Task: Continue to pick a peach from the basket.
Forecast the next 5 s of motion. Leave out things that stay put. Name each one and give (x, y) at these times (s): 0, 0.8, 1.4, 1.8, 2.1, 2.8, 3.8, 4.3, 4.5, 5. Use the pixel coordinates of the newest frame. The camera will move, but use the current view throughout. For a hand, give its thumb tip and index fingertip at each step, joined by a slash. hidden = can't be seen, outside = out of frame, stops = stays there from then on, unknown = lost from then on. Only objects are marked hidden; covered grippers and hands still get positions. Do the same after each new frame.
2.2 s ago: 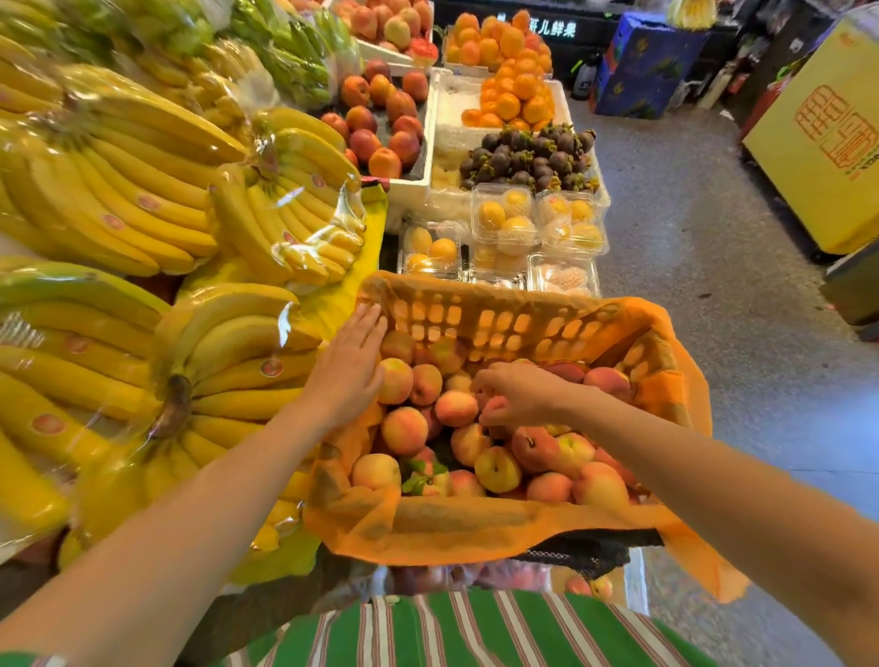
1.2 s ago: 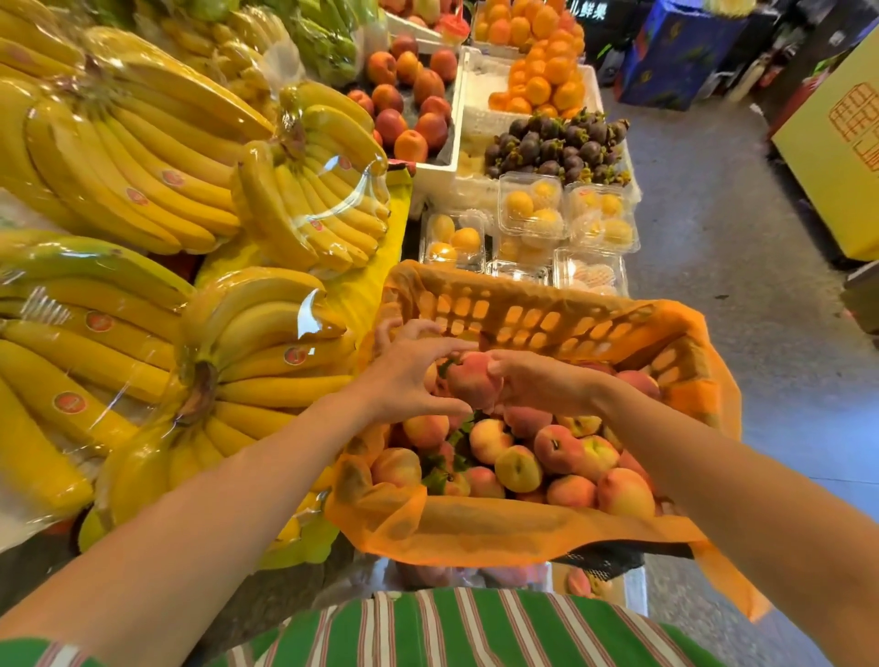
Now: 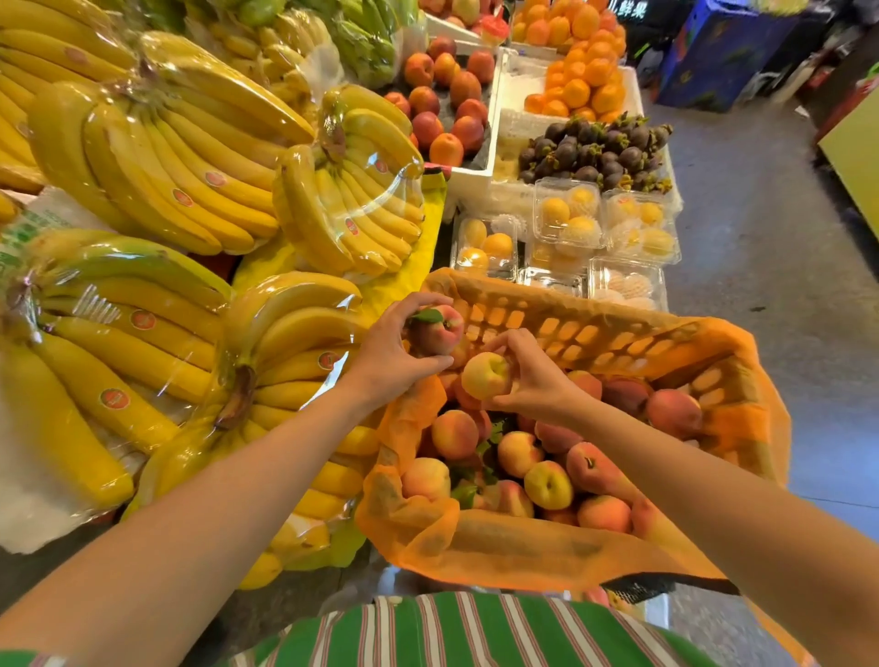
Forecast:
red peach with a small leaf: (437, 330) (575, 386) (597, 392) (610, 386) (625, 391) (580, 390) stops
yellow blushed peach: (486, 375) (671, 447) stops
orange-red peach: (455, 433) (455, 433) (455, 433) (455, 433) (455, 433) (455, 433) (453, 431) (534, 386) (559, 382) (619, 394)
left hand: (453, 359)/(449, 302) (592, 414)/(591, 368) (622, 412)/(603, 371) (640, 399)/(609, 355) (654, 407)/(639, 363) (580, 381)/(589, 364) (435, 366)/(448, 342) (551, 371)/(535, 377) (569, 408)/(568, 359) (625, 415)/(624, 370)
right hand: (481, 400)/(487, 353) (664, 473)/(662, 422) (684, 416)/(680, 381) (716, 402)/(755, 370) (703, 415)/(754, 364) (671, 382)/(675, 348) (447, 449)/(446, 406) (533, 414)/(540, 345) (566, 419)/(569, 346) (647, 384)/(608, 377)

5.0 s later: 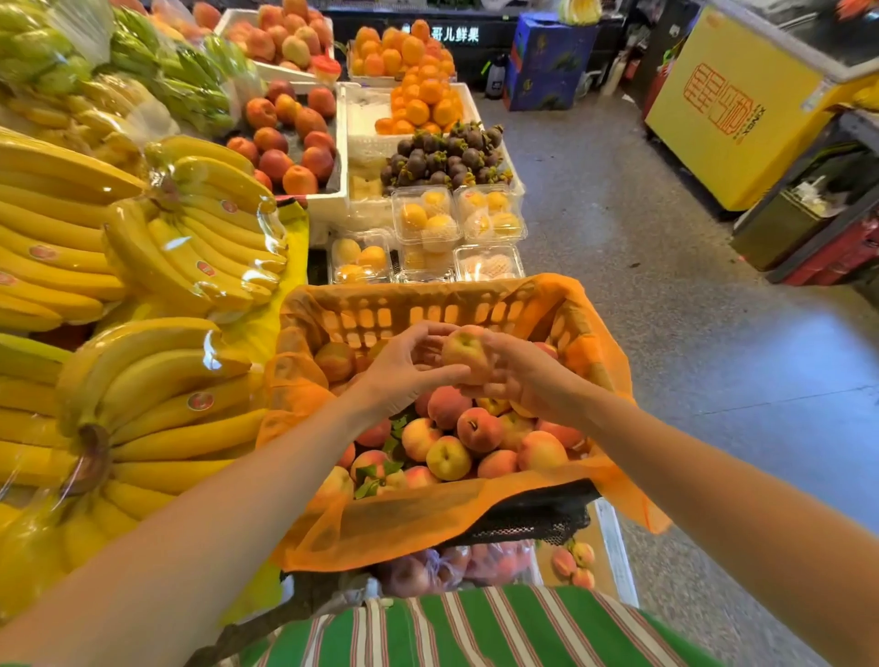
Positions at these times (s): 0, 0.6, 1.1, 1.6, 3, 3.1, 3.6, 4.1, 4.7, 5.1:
orange-red peach: (467, 353) (519, 317) stops
deep pink peach: (365, 388) (365, 388) (365, 388) (363, 386) (512, 409) stops
left hand: (467, 369)/(462, 331) (391, 327)/(396, 315) (345, 320)/(355, 283) (321, 329)/(327, 298) (518, 435)/(521, 385) (523, 438)/(522, 385) (485, 403)/(482, 379) (356, 381)/(354, 372) (342, 439)/(346, 421) (338, 493)/(348, 457)
right hand: (478, 337)/(455, 342) (504, 316)/(535, 302) (504, 303)/(513, 299) (361, 403)/(361, 364) (570, 387)/(572, 356) (570, 392)/(574, 358) (491, 362)/(487, 344) (444, 456)/(422, 441) (388, 492)/(369, 461) (387, 472)/(369, 443)

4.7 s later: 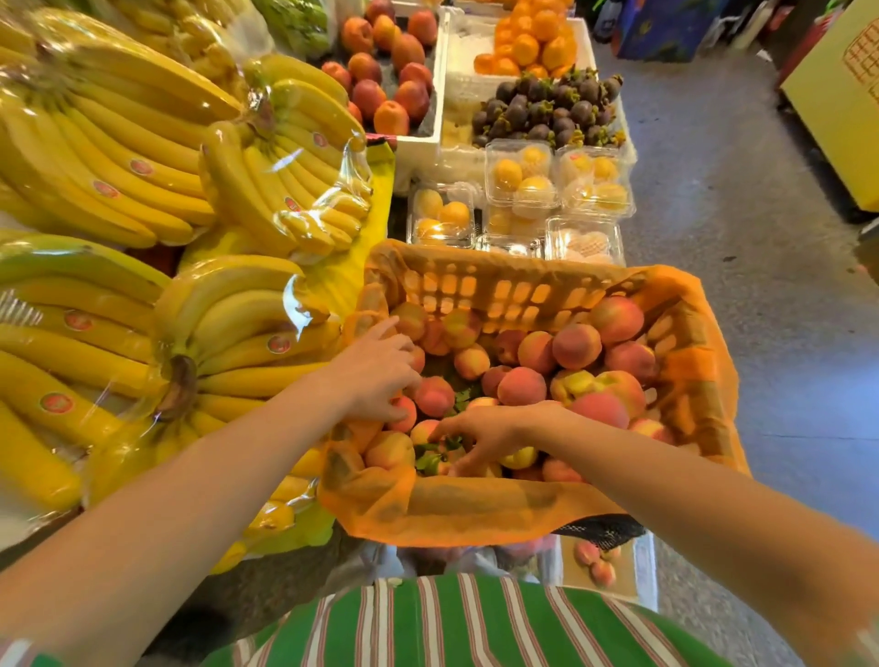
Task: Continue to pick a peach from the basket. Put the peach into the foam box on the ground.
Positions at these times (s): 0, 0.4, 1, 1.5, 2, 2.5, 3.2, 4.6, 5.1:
yellow and red peach: (390, 452) (388, 454) (463, 392) (501, 348) (524, 342) (573, 370) (686, 401) (713, 622) (625, 573)
peach with large green leaves: (444, 461) (446, 443) (519, 387) (568, 364) (621, 376) (670, 448) (680, 453) stops
left hand: (410, 411)/(414, 391) (399, 464)/(410, 427) (470, 415)/(483, 372) (499, 343)/(529, 346) (539, 318)/(554, 334) (580, 347)/(588, 356) (687, 387)/(709, 391) (649, 614)/(647, 595) (579, 565)/(578, 541)
right hand: (448, 471)/(429, 434) (449, 451)/(432, 415) (521, 402)/(500, 364) (579, 369)/(555, 341) (625, 366)/(603, 355) (671, 481)/(638, 426) (679, 451)/(675, 372) (717, 640)/(725, 613) (627, 586)/(634, 566)

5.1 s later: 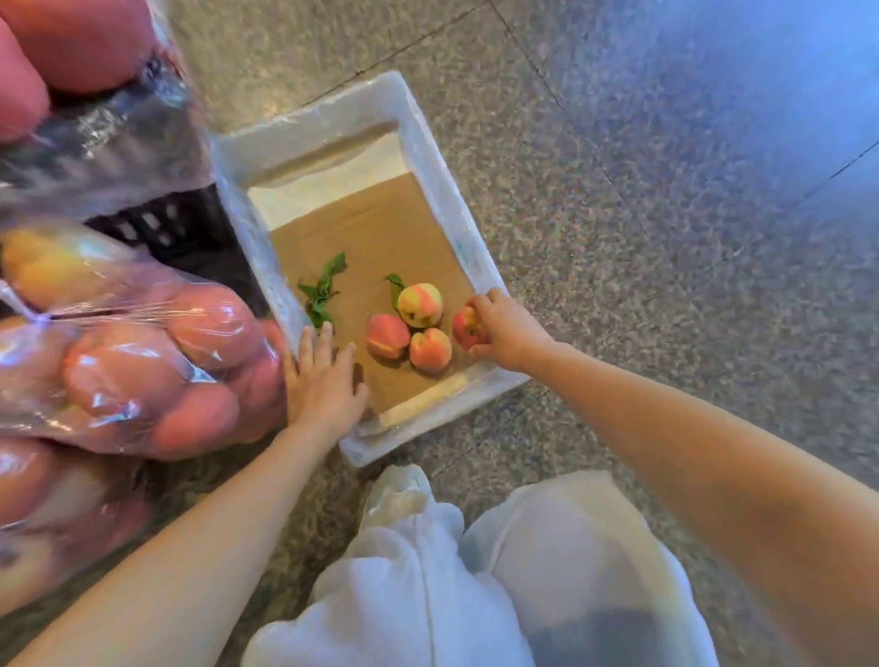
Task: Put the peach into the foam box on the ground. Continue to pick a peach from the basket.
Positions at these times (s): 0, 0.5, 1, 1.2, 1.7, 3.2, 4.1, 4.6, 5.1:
left hand: (364, 377)/(350, 334) (377, 367)/(368, 338) unknown
right hand: (470, 350)/(472, 306) (467, 325)/(463, 300) unknown

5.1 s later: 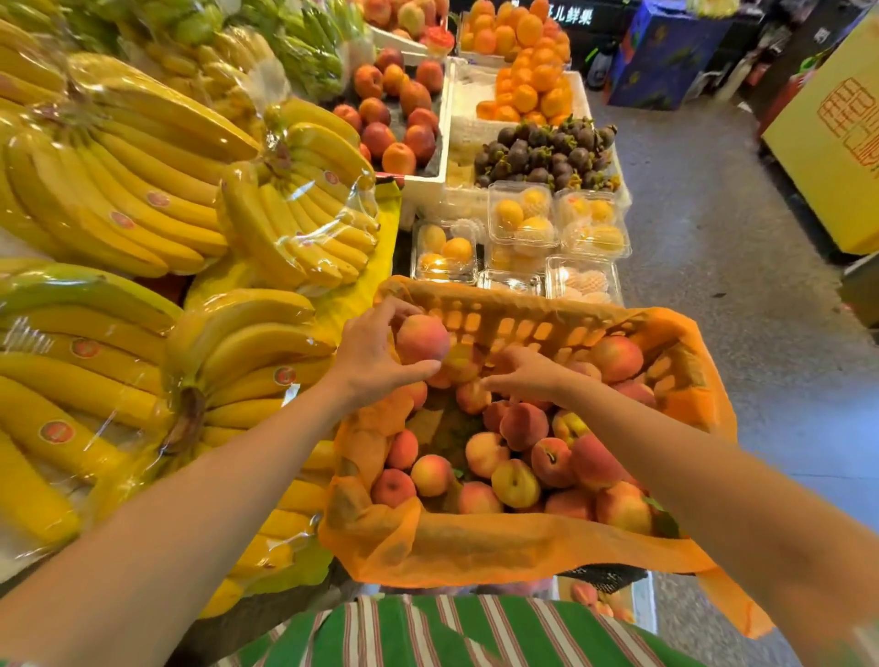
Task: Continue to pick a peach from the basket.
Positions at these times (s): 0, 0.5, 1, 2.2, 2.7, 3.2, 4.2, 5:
pink-orange peach: (422, 340) (398, 342) (440, 339) (521, 392) (557, 401) (577, 399) (658, 402) (659, 402)
pale green and pink peach: (461, 363) (462, 358) (489, 362) (624, 400) (669, 441) (671, 450) stops
left hand: (443, 362)/(421, 317) (413, 371)/(404, 316) (452, 365)/(455, 312) (541, 388)/(546, 373) (579, 399)/(567, 386) (596, 400)/(584, 388) (568, 357)/(580, 300) (457, 341)/(467, 331)
right hand: (476, 382)/(485, 366) (445, 365)/(473, 354) (494, 370)/(470, 348) (622, 392)/(612, 372) (664, 446)/(654, 415) (651, 441)/(646, 407) (651, 416)/(641, 375) (519, 382)/(513, 366)

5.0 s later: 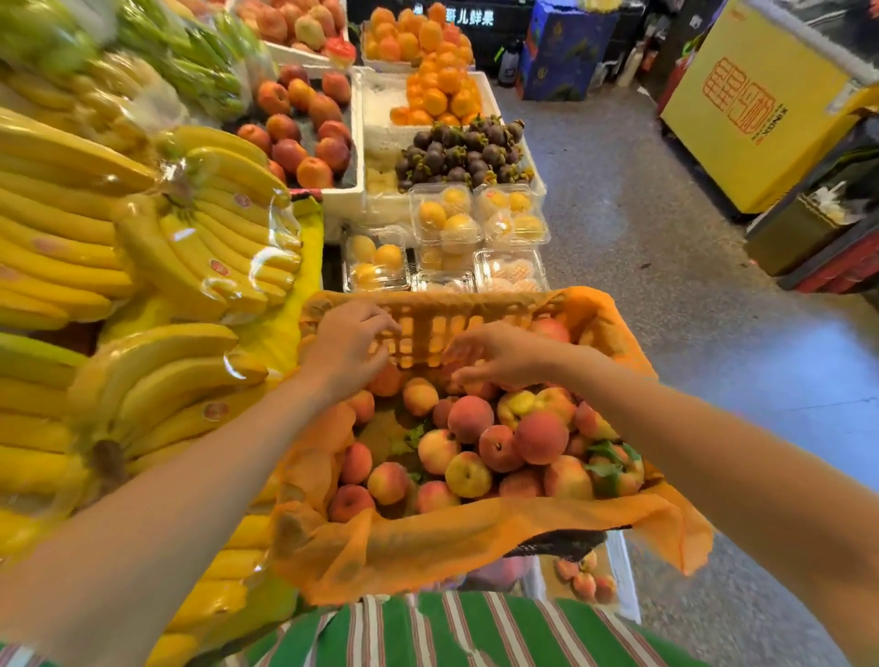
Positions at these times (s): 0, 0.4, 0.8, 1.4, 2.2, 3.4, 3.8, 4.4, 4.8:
yellow-green blushed peach: (389, 483) (385, 482) (389, 475) (385, 395) (339, 365) (376, 364) (401, 384) (365, 370) (331, 358)
small pink and yellow peach: (419, 396) (419, 396) (419, 396) (418, 396) (416, 396) hidden (472, 379) (443, 398) (413, 410)
left hand: (387, 347)/(397, 335) (339, 401)/(340, 368) (332, 399)/(342, 376) (406, 424)/(385, 361) (350, 381)/(335, 345) (387, 389)/(372, 343) (422, 397)/(428, 354) (383, 363)/(373, 378) (355, 372)/(331, 342)
right hand: (452, 377)/(446, 362) (390, 488)/(381, 460) (390, 488)/(379, 457) (389, 381)/(378, 396) (416, 393)/(421, 372) unknown

